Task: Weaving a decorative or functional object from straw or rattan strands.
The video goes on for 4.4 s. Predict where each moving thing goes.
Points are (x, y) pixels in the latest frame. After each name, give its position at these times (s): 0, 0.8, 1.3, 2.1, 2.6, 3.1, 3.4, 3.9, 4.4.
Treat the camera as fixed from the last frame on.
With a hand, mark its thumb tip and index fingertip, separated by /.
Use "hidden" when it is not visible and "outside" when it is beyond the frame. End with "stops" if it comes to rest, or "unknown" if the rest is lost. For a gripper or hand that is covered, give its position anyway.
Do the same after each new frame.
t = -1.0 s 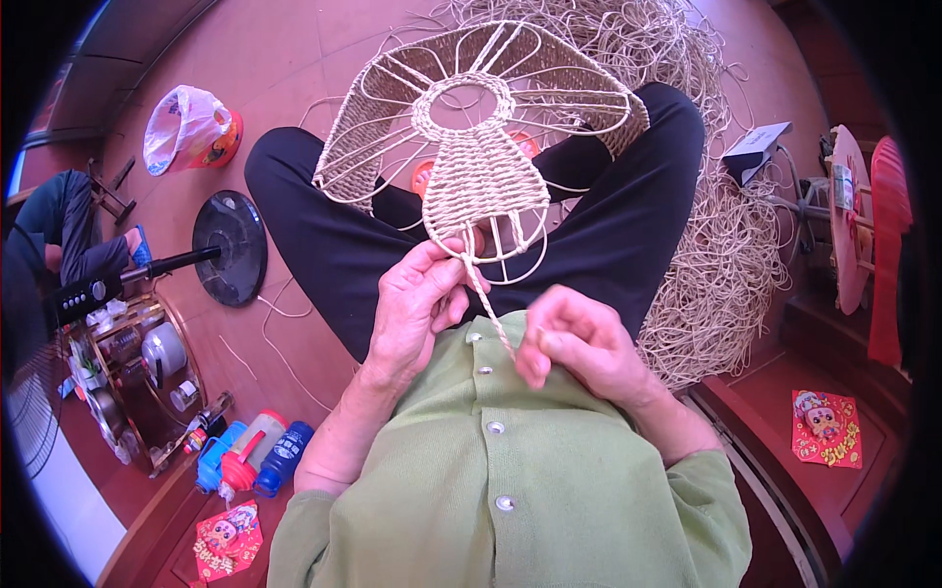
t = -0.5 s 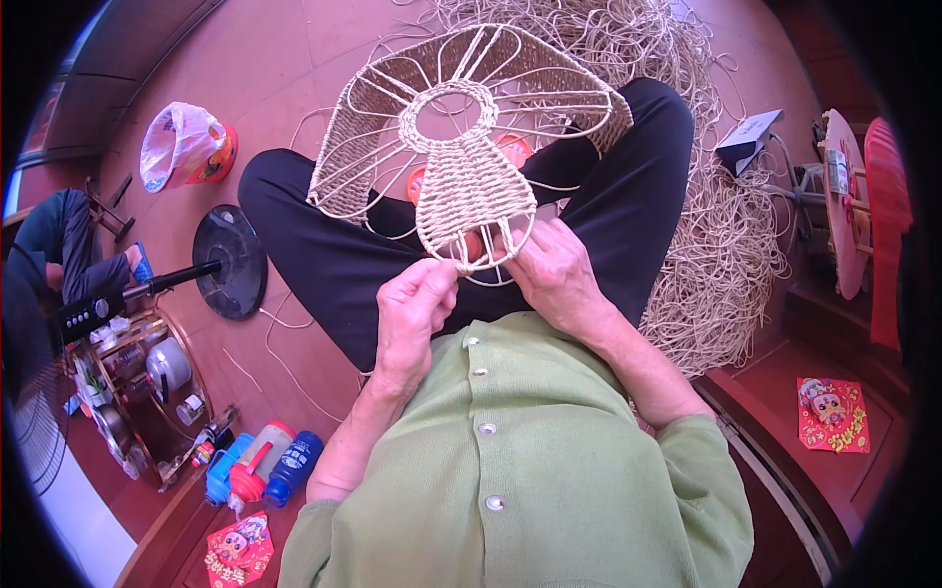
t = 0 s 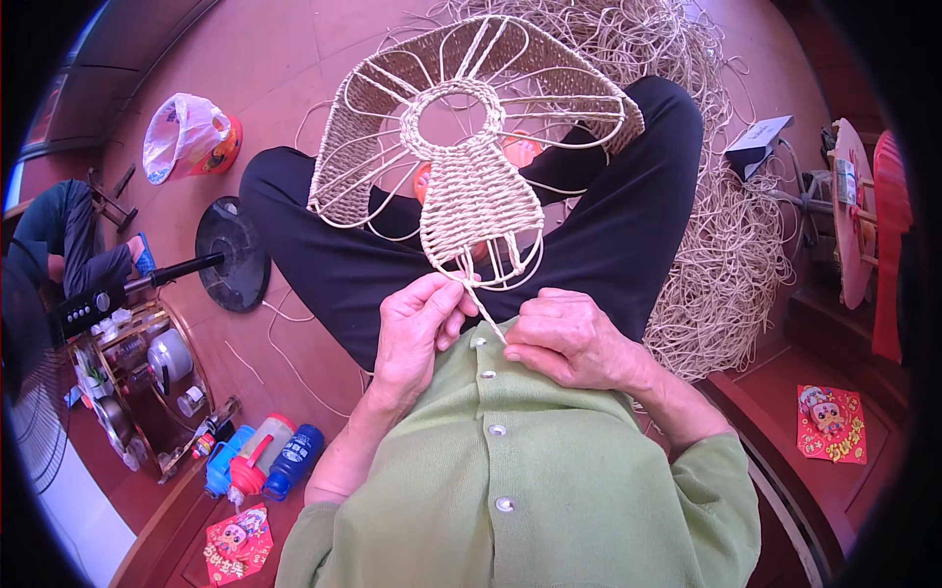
woven straw basket with wire frame: (462, 148) (466, 144) (472, 147) (475, 142) (475, 145) (476, 147) (471, 146) (503, 146) (498, 139)
long twisted straw strand: (286, 360) (286, 360) (286, 360) (286, 360) (286, 360) (286, 360) (286, 360) (286, 360) (269, 400)
left hand: (456, 280)/(474, 278) (466, 266)/(489, 266) (513, 255)/(522, 264) (469, 262)/(500, 262) (477, 261)/(501, 255) (474, 263)/(461, 233) (491, 262)/(479, 227) (528, 269)/(534, 265) (495, 268)/(495, 272)
right hand: (511, 352)/(525, 342) (557, 238)/(555, 218) (525, 263)/(524, 251) (557, 224)/(556, 211) (530, 257)/(504, 242) (522, 268)/(501, 252) (521, 266)/(511, 253) (569, 284)/(565, 254) (592, 261)/(556, 235)

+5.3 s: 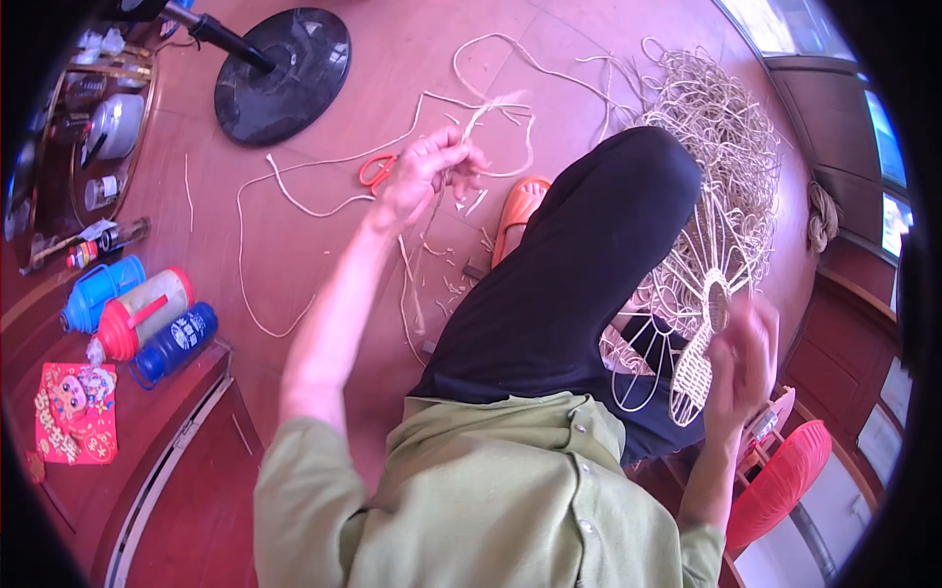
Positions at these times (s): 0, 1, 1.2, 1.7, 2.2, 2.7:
long twisted straw strand: (434, 206) (546, 108) (528, 162) (307, 324) (426, 286) (533, 345)
left hand: (464, 150)/(473, 159) (115, 214)/(122, 208) (101, 212)/(106, 205) (153, 254)/(157, 243) (188, 14)/outside (610, 348)/(616, 346)
right hand: (710, 330)/(740, 294) (890, 238)/(886, 225) (890, 227)/(886, 210) (807, 359)/(833, 306) (541, 415)/(532, 405) (629, 401)/(634, 393)

